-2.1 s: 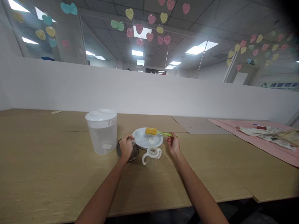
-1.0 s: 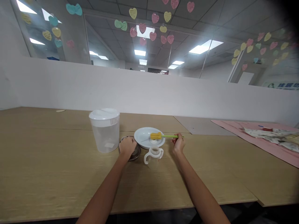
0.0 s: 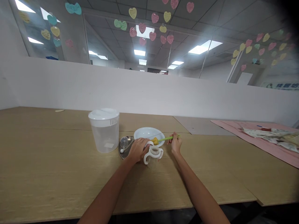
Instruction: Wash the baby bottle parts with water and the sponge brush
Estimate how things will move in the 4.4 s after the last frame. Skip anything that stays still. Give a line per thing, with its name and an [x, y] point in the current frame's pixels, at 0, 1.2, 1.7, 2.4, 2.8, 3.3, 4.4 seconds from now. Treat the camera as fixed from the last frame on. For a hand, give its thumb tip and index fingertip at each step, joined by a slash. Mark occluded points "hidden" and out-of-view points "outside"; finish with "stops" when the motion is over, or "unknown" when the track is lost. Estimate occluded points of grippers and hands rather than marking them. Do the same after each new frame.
white bottle collar ring: [150, 144] [150, 139] [141, 140] [134, 146] [136, 150] [136, 149] [133, 151]
left hand: [149, 145]/[151, 143] [150, 143]/[149, 135] [143, 143]/[142, 136] [133, 147]/[135, 141] [132, 146]/[134, 143] [133, 145]/[135, 144] [162, 157]/[160, 148]

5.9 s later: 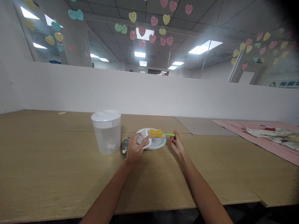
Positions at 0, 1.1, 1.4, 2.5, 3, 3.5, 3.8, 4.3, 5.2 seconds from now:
yellow sponge brush with green handle: [163, 134] [158, 138] [163, 136] [177, 132] [171, 138] [169, 138] [167, 139] stops
clear baby bottle with white handles: [143, 138] [146, 140] [145, 140] [139, 138] [159, 155] [160, 158] [157, 156] stops
clear silicone nipple with weighted straw: [133, 142] [133, 142] [133, 142] [133, 142] [133, 142] [133, 142] [133, 142] [133, 139] [133, 135]
left hand: [144, 142]/[149, 136] [147, 144]/[156, 141] [146, 145]/[154, 141] [142, 140]/[144, 132] [160, 161]/[157, 146] [160, 163]/[161, 147] [156, 160]/[157, 145] [136, 140]/[134, 144] [132, 140]/[132, 139]
right hand: [175, 130]/[174, 134] [171, 131]/[168, 135] [175, 130]/[173, 134] [185, 136]/[183, 137] [173, 141]/[171, 143] [172, 143]/[171, 144] [169, 136]/[166, 136] [163, 132]/[162, 131] [164, 133]/[163, 131]

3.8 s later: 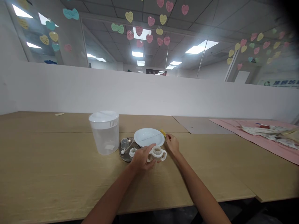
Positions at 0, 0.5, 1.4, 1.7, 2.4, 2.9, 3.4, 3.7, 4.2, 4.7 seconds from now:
clear silicone nipple with weighted straw: [131, 142] [131, 140] [131, 135] [130, 131] [145, 142] stops
thin wire straw brush: [150, 138] [150, 138] [152, 138] [152, 135] [148, 132] [151, 130] [151, 131] [149, 132] [148, 131] [147, 132]
left hand: [155, 159]/[155, 145] [135, 140]/[133, 144] [131, 140]/[131, 140] [130, 136]/[131, 134] [146, 143]/[146, 143] [144, 143]/[145, 142] [144, 144]/[147, 146] [144, 144]/[147, 146] [145, 144]/[147, 143] [145, 143]/[147, 146]
right hand: [167, 136]/[165, 136] [162, 132]/[160, 131] [163, 133]/[162, 131] [162, 128]/[161, 126] [149, 128]/[147, 128] [155, 112]/[153, 122] [151, 112]/[152, 127] [149, 115]/[150, 129] [152, 114]/[152, 127] [147, 115]/[150, 129]

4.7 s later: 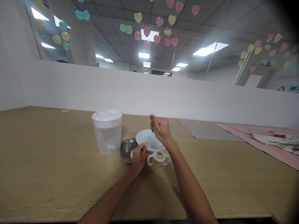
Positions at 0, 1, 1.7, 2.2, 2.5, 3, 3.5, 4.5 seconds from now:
clear silicone nipple with weighted straw: [147, 143] [142, 143] [139, 140] [145, 141] [144, 142] [139, 140] [143, 136] hidden
thin wire straw brush: [151, 136] hidden hidden hidden hidden [159, 139] hidden hidden
left hand: [147, 146]/[149, 148] [143, 145]/[145, 148] [142, 142]/[144, 146] [144, 144]/[147, 148] [144, 144]/[147, 147] [141, 142]/[144, 141] [143, 141]/[142, 142] [162, 164]/[158, 149]
right hand: [151, 116]/[153, 131] [136, 133]/[136, 134] [138, 132]/[141, 136] [148, 125]/[148, 132] [192, 124]/[187, 144] [167, 125]/[169, 129] [144, 141]/[143, 140] [159, 145]/[156, 144]

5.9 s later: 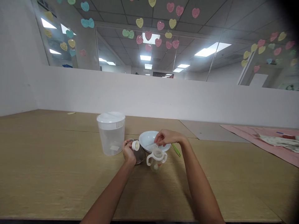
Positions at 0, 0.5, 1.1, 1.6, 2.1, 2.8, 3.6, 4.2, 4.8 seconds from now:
white bottle collar ring: [135, 146] [141, 144] [141, 141] [141, 142] [140, 142] [137, 140] [134, 140] [138, 141] [136, 138]
clear silicone nipple with weighted straw: [157, 147] [143, 141] [143, 140] [142, 142] [141, 142] [138, 141] [136, 141] [139, 141] [140, 136]
left hand: [132, 143]/[130, 141] [137, 140]/[138, 139] [140, 139]/[140, 138] [140, 141]/[139, 140] [138, 141]/[138, 140] [135, 139]/[134, 138] [133, 138]/[135, 137] [138, 139]/[137, 139] [137, 136]/[138, 135]
right hand: [159, 146]/[155, 144] [140, 143]/[142, 141] [140, 139]/[141, 138] [141, 140]/[142, 140] [141, 140]/[140, 142] [137, 139]/[136, 139] [137, 138]/[136, 141] [139, 138]/[140, 141] [141, 134]/[140, 135]

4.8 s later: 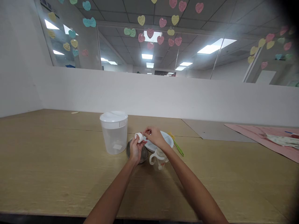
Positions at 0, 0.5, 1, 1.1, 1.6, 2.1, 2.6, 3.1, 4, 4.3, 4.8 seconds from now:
white bottle collar ring: [139, 138] [142, 136] [143, 136] [142, 136] [160, 141] [161, 152] stops
clear silicone nipple with weighted straw: [143, 136] [144, 133] [145, 133] [145, 133] [161, 136] [161, 147] [161, 148] [161, 148] hidden hidden [161, 146]
left hand: [139, 136]/[141, 135] [146, 137]/[144, 132] [146, 139]/[143, 132] [146, 139]/[142, 132] [162, 157]/[152, 138] [164, 159]/[156, 141] [165, 160]/[157, 142] [164, 160]/[157, 146] [164, 161]/[159, 144] [139, 141]/[137, 133] [139, 150]/[138, 140]
right hand: [143, 133]/[143, 134] [144, 132]/[144, 132] [145, 130]/[147, 136] [145, 130]/[146, 135] [160, 135]/[161, 135] [165, 146]/[158, 147] [160, 147]/[155, 138] [160, 146]/[153, 136] [156, 150]/[156, 142] [153, 151]/[156, 140] [153, 135]/[161, 139]

